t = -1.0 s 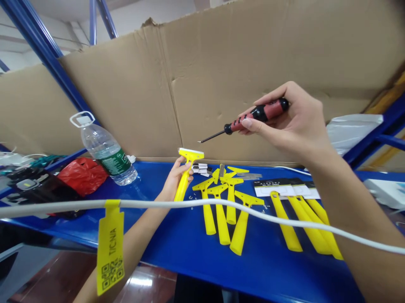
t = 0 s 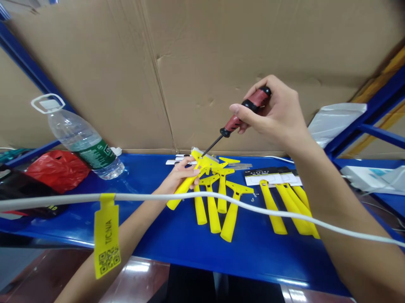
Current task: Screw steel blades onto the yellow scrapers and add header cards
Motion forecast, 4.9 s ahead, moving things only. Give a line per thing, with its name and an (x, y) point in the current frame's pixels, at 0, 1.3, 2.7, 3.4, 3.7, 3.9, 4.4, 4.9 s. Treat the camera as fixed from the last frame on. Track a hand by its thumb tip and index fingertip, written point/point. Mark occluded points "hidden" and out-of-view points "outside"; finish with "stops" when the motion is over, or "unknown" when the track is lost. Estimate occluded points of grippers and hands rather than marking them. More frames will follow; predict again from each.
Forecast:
red and black screwdriver: (239, 117) (233, 122) (231, 121) (228, 124) (218, 132) (211, 138) (217, 127) (222, 128)
right hand: (230, 109)/(247, 103) (221, 119)/(236, 110) (217, 125)/(233, 113) (213, 131)/(229, 117) (205, 145)/(213, 131) (205, 152)/(197, 140) (209, 141)/(207, 121) (205, 140)/(212, 122)

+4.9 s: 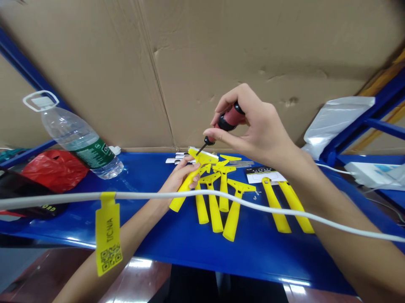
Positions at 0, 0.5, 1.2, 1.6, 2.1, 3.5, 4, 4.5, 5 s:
red and black screwdriver: (225, 124) (222, 124) (220, 125) (220, 122) (216, 125) (220, 126) (218, 127) (221, 127) (214, 127)
right hand: (207, 137)/(214, 117) (208, 138)/(213, 115) (205, 142)/(214, 120) (204, 142)/(214, 114) (204, 143)/(208, 117) (202, 142)/(214, 118) (203, 144)/(215, 123) (201, 141)/(221, 122) (198, 143)/(210, 128)

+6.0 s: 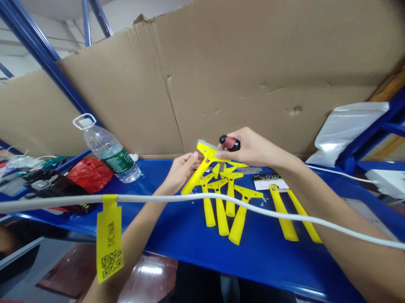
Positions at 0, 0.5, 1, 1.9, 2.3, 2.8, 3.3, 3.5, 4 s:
yellow scraper with steel blade: (201, 168) (225, 139) (225, 146) (228, 138) (228, 138) (233, 127) (235, 128) (235, 128) (224, 141)
red and black screwdriver: (230, 144) (270, 120) (264, 124) (271, 119) (268, 120) (280, 116) (282, 114) (285, 113) (264, 120)
black and white header card: hidden hidden hidden (186, 164) (188, 163) (196, 151) (207, 157) (208, 155) (212, 157)
left hand: (198, 152)/(202, 158) (194, 159)/(187, 163) (197, 160)/(190, 156) (188, 161)/(188, 162) (192, 163)/(189, 160) (192, 153)/(187, 141) (202, 162)/(194, 150) (202, 163)/(202, 162) (209, 164)/(208, 154)
right hand: (216, 155)/(232, 155) (243, 121)/(245, 123) (238, 125)/(241, 126) (246, 116)/(249, 119) (243, 117)/(248, 120) (252, 105)/(261, 110) (257, 106)/(262, 108) (259, 104)/(262, 106) (236, 118)/(241, 121)

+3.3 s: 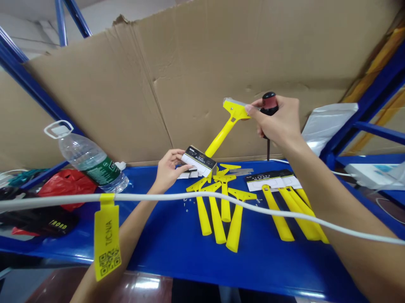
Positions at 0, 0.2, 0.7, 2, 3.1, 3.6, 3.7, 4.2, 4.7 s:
yellow scraper with steel blade: (225, 130) (225, 130) (215, 145) (189, 202) (152, 201) (152, 218) (162, 219) (270, 202) (279, 201)
red and black screwdriver: (269, 115) (272, 114) (252, 122) (227, 150) (247, 143) (261, 287) (266, 289) outside outside
black and white header card: (199, 162) (200, 159) (204, 162) (197, 172) (158, 173) (161, 190) (173, 186) (270, 176) (273, 175)
left hand: (194, 167)/(185, 155) (194, 168)/(194, 167) (201, 169)/(200, 159) (197, 172)/(198, 184) (162, 175)/(162, 188) (162, 193)/(162, 207) (173, 189)/(174, 206) (276, 183)/(275, 193) (277, 183)/(275, 187)
right hand: (245, 109)/(250, 110) (247, 107)/(250, 109) (226, 121)/(231, 124) (210, 172)/(196, 151) (208, 133)/(225, 136) (266, 292)/(244, 299) (268, 300)/outside outside outside

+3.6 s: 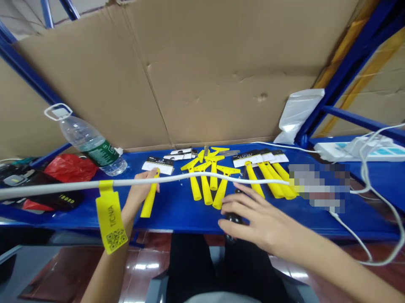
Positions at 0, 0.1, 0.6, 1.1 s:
yellow scraper with steel blade: (152, 189) (161, 187) (250, 172) (258, 174)
red and black screwdriver: (234, 219) (239, 224) (264, 242) (261, 239)
black and white header card: (158, 166) (169, 161) (251, 152) (255, 152)
left hand: (160, 168)/(160, 180) (169, 163)/(170, 178) (255, 157)/(253, 164) (257, 158)/(256, 163)
right hand: (236, 221)/(222, 227) (239, 229)/(228, 234) (260, 249)/(249, 250) (257, 244)/(244, 243)

